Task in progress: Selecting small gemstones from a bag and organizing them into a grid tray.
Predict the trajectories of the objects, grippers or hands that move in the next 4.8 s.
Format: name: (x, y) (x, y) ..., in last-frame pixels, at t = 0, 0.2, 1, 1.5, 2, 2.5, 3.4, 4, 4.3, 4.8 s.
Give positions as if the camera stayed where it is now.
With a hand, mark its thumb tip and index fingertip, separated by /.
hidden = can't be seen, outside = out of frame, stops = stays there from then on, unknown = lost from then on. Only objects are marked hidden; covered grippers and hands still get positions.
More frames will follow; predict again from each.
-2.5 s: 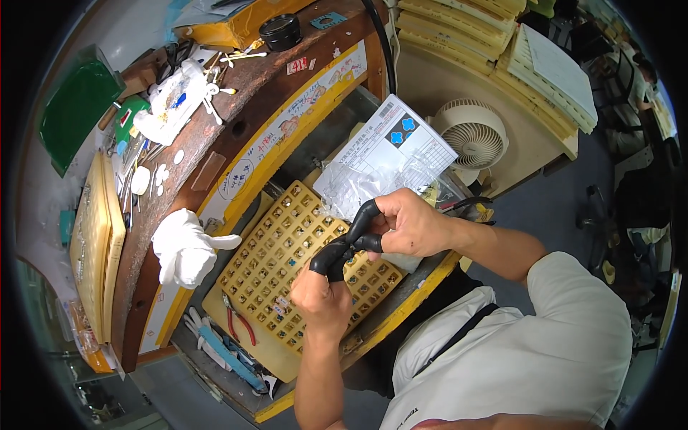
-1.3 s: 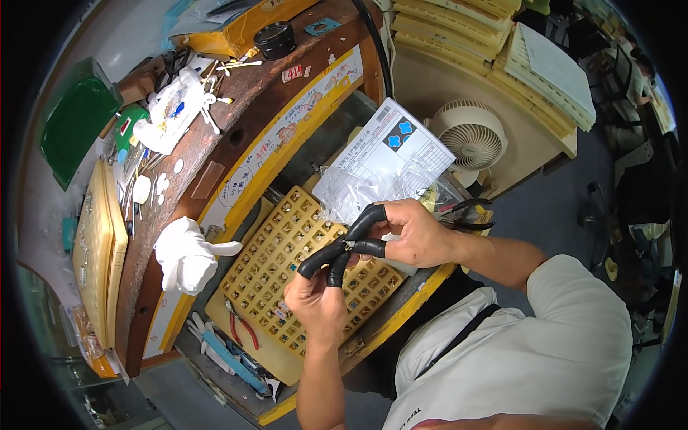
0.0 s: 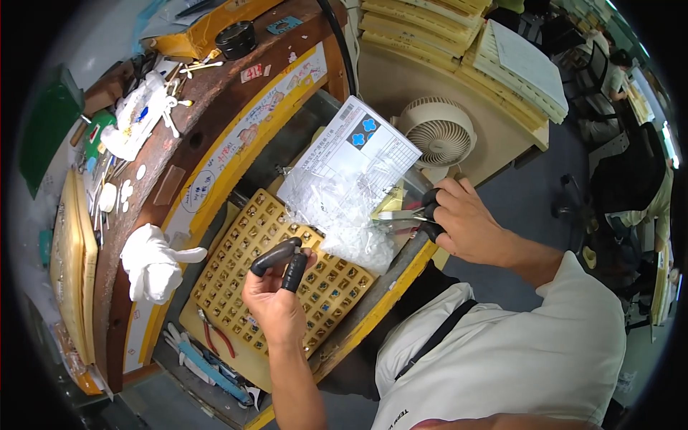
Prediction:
black-handled pliers with white tips: (409, 219) (427, 227) (345, 294) (348, 296) (349, 295) (350, 292) (320, 236) (304, 241) (310, 235) (316, 244)
small gold jewelry setting: (302, 250) (305, 253) (306, 272) (309, 275) (314, 274) (310, 268) (305, 251) hidden hidden hidden
left hand: (297, 261)/(285, 249) (299, 265)/(291, 252) (307, 288)/(295, 263) (310, 292)/(300, 266) (311, 287)/(302, 265) (297, 277)/(291, 258) (294, 261)/(288, 252) (305, 274)/(298, 269) (313, 273)/(301, 267) (281, 268)/(272, 263)
right hand: (441, 236)/(445, 225) (427, 251)/(426, 238) (368, 307)/(366, 330) (367, 305)/(377, 335) (367, 305)/(381, 330) (365, 307)/(358, 317) (340, 257)/(345, 247) (335, 252)/(331, 240) (340, 248)/(336, 236) (347, 251)/(349, 241)

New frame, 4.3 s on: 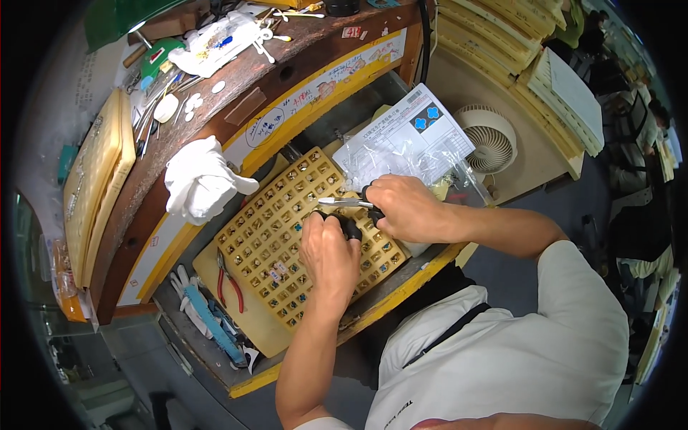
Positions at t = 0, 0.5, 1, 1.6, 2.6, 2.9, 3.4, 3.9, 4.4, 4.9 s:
black-handled pliers with white tips: (355, 202) (359, 212) (454, 174) hidden (452, 190) stops
left hand: (347, 241)/(337, 232) (320, 228)/(312, 221) (338, 216)/(334, 205) (354, 216)/(357, 199) (355, 214)/(356, 200) (355, 211)/(356, 201) (354, 211)/(356, 198) (350, 208)/(348, 191) (352, 208)/(344, 195) (353, 212)/(345, 201)
right hand: (380, 221)/(379, 208) (388, 225)/(393, 215) (467, 205)/(475, 193) (428, 178)/(427, 170) (413, 182)/(417, 176) (406, 183)/(408, 175) (420, 188)/(420, 179) (431, 182)/(413, 173) (424, 182)/(413, 170) (426, 174)/(420, 163)

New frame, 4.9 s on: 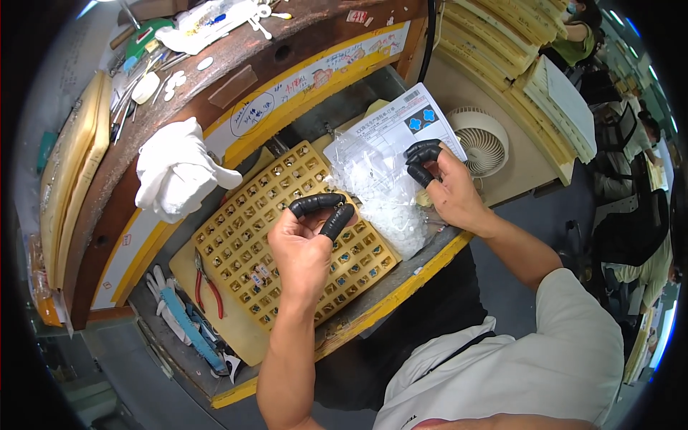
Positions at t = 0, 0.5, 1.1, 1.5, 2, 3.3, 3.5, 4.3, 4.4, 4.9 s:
small gold jewelry setting: (343, 203) (330, 200) (318, 202) (320, 203) (323, 205) (320, 202) (317, 202) (327, 206) (328, 208) hidden
small white gemstone: hidden (323, 163) (323, 199) (324, 198) (325, 203) (322, 200) (320, 201) hidden hidden hidden
left hand: (344, 213)/(335, 200) (324, 212)/(319, 196) (312, 218)/(301, 204) (316, 219)/(305, 205) (318, 220)/(307, 206) (315, 221)/(305, 205) (313, 220)/(302, 206) (317, 225)/(315, 207) (318, 225)/(318, 209) (323, 229)/(325, 215)
right hand: (420, 176)/(414, 163) (347, 177)/(340, 159) (338, 201)/(327, 192) (337, 199)/(328, 192) (339, 203)/(329, 199) (336, 203)/(328, 199) (336, 205)/(325, 201) (342, 207)/(339, 203) (343, 209)/(339, 204) (355, 214)/(345, 213)

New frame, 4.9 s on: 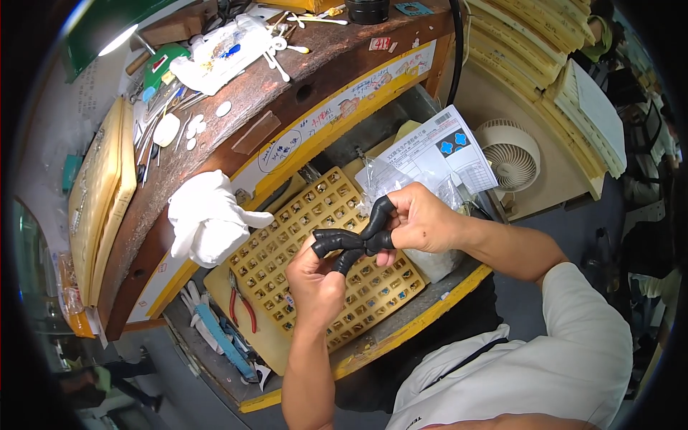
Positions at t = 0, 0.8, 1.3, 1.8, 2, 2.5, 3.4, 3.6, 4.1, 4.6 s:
left hand: (353, 255)/(355, 243) (354, 254)/(351, 242) (345, 244)/(337, 229) (352, 243)/(342, 230) (353, 245)/(344, 231) (348, 245)/(342, 233) (350, 246)/(342, 236) (348, 245)/(337, 232) (348, 246)/(341, 234) (345, 250)/(345, 237)
right hand: (385, 242)/(375, 240) (386, 241)/(374, 238) (372, 234)/(357, 218) (376, 222)/(367, 218) (370, 226)/(365, 222) (369, 228)/(361, 224) (370, 227)/(360, 225) (371, 223)/(361, 222) (372, 226)/(362, 223) (372, 231)/(366, 230)

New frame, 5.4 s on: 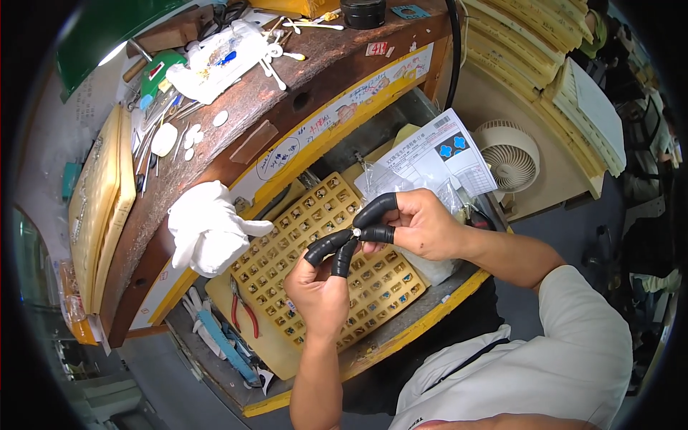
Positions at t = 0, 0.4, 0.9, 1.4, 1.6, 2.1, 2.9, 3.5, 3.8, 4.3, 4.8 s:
small gold jewelry setting: hidden hidden hidden hidden hidden hidden hidden hidden hidden (358, 230) (390, 223)
left hand: (350, 250)/(342, 235) (348, 253)/(345, 242) (346, 255)/(341, 240) (349, 255)/(343, 240) (352, 252)/(346, 237) (332, 243)/(325, 234) (327, 238)/(326, 228) (319, 240)/(321, 232) (322, 243)/(326, 233) (356, 245)/(352, 229) (383, 244)/(385, 218)
right hand: (372, 236)/(361, 226) (383, 236)/(366, 236) (372, 235)/(361, 225) (370, 237)/(366, 218) (370, 235)/(368, 219) (434, 212)/(430, 200) (390, 255)/(382, 249) (387, 261)/(383, 259) (387, 250)/(374, 251) (419, 204)/(410, 187) (445, 201)/(439, 190)

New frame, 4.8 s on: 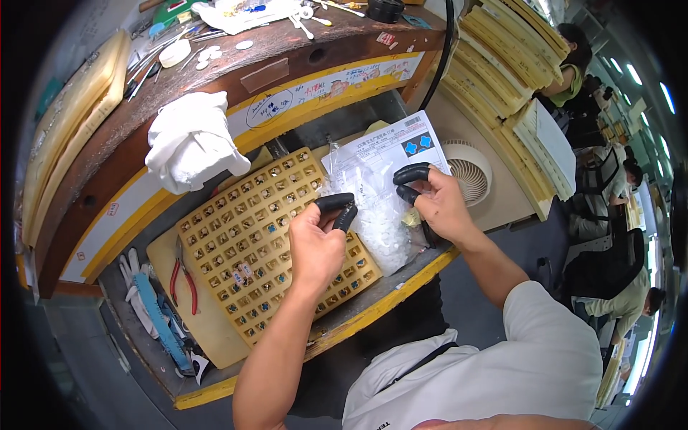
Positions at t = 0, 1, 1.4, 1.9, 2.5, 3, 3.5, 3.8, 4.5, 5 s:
small gold jewelry setting: (350, 205) (352, 207) (351, 206) (356, 208) (334, 197) (335, 197) (337, 198) (337, 199) (336, 203) (336, 205)
left hand: (341, 225)/(347, 200) (346, 223)/(350, 203) (345, 223)/(347, 204) (349, 219)/(346, 206) (330, 215)/(323, 200) (329, 216)/(326, 199) (330, 217)/(327, 200) (331, 217)/(328, 200) (325, 224)/(329, 210) (321, 222)/(326, 208)
right hand: (405, 193)/(401, 182) (405, 206)/(408, 203) (399, 209)/(405, 204) (419, 182)/(419, 167) (350, 198)/(337, 189) (351, 200)/(338, 192) (350, 200)/(338, 194) (349, 201)/(338, 195) (355, 206)/(340, 203) (351, 208)/(341, 200)

